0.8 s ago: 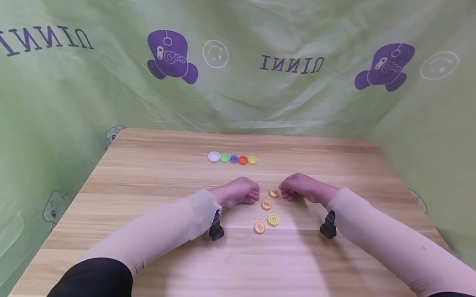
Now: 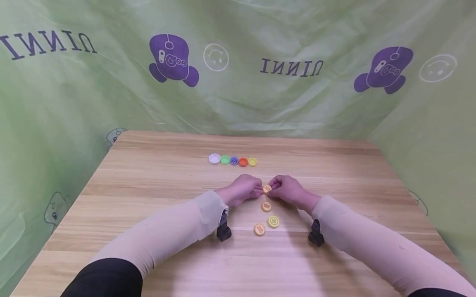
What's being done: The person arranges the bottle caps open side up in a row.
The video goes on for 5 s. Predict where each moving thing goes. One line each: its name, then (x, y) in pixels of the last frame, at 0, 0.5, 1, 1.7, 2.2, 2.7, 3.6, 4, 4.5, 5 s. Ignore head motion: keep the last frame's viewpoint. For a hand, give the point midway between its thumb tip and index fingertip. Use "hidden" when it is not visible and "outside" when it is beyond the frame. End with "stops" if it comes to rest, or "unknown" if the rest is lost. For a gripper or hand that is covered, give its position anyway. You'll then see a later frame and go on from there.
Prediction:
orange bottle cap: (267, 189) (264, 185) (262, 171) (262, 164) (265, 166) (266, 165) (261, 162) stops
left hand: (263, 188) (261, 182) (258, 167) (259, 158) (265, 159) (264, 160) (237, 169) (244, 169) (249, 180) (261, 201)
right hand: (269, 193) (267, 187) (266, 168) (267, 159) (269, 160) (271, 163) (269, 160) (269, 161) (268, 171) (269, 201)

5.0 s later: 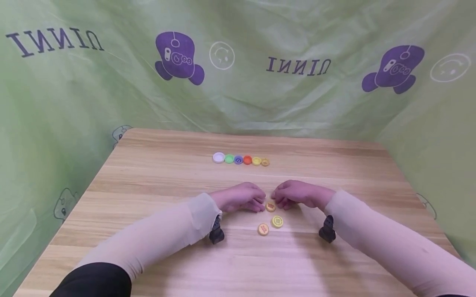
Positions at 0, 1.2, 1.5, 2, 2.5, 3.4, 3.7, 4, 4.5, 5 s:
orange bottle cap: (271, 206) (267, 192) (266, 183) (269, 172) (269, 171) (270, 162) (271, 161) (273, 158) (278, 162) (280, 166)
pair of toothpicks: hidden hidden (272, 179) hidden hidden hidden hidden (281, 156) hidden hidden
left hand: (265, 201) (263, 187) (263, 180) (265, 169) (272, 167) (267, 160) (268, 159) (269, 154) (276, 156) (280, 160)
right hand: (273, 201) (269, 196) (269, 184) (273, 170) (271, 169) (275, 161) (276, 160) (278, 157) (281, 159) (282, 164)

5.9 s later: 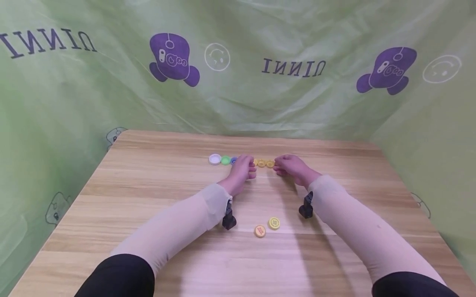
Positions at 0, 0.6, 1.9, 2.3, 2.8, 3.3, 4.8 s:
yellow bottle cap: (274, 223) (274, 223) (271, 210) (270, 206) (270, 191) (271, 180) (277, 162)
pair of toothpicks: hidden hidden (279, 208) (277, 205) hidden hidden (285, 162)
pair of toothpicks: hidden hidden (262, 207) (262, 204) hidden hidden (270, 162)
left hand: (254, 159) (264, 192) (270, 200) (268, 199) (267, 188) (268, 178) (273, 151)
right hand: (277, 162) (276, 185) (274, 216) (273, 210) (274, 194) (275, 180) (284, 155)

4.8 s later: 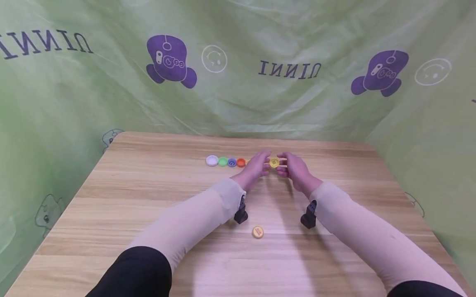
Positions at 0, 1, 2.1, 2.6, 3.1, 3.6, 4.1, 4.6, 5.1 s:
orange bottle cap: (257, 232) (257, 232) (257, 232) (257, 232) (257, 232) (254, 226) (252, 223) (251, 202) (254, 185)
pair of toothpicks: (267, 163) hidden hidden hidden hidden hidden hidden hidden (243, 182)
left hand: (270, 152) (279, 159) (262, 172) (254, 196) (249, 222) (251, 222) (250, 218) (250, 202) (252, 183)
right hand: (281, 156) (284, 160) (281, 166) (266, 197) (263, 222) (256, 230) (254, 229) (254, 204) (259, 184)

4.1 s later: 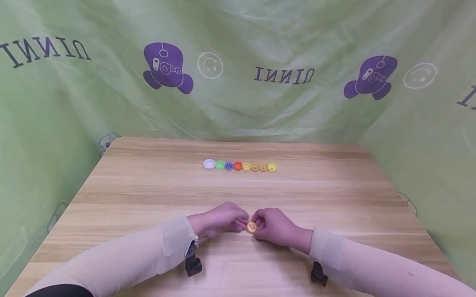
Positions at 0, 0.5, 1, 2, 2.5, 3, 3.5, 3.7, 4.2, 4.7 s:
orange bottle cap: (251, 227) (250, 206) (253, 189) (262, 177) (267, 172) (274, 167) (281, 164) (284, 164) (289, 170) hidden
pair of toothpicks: hidden hidden hidden (271, 172) (274, 172) (282, 168) (288, 164) (291, 164) (294, 168) hidden
pair of toothpicks: hidden hidden (241, 186) (256, 179) hidden hidden hidden hidden hidden hidden
left hand: (249, 222) (249, 206) (251, 187) (259, 172) (263, 167) (274, 159) (284, 155) (287, 156) (296, 161) unknown
right hand: (254, 233) (253, 208) (257, 188) (267, 175) (277, 163) (283, 161) (287, 157) (289, 159) (291, 165) unknown

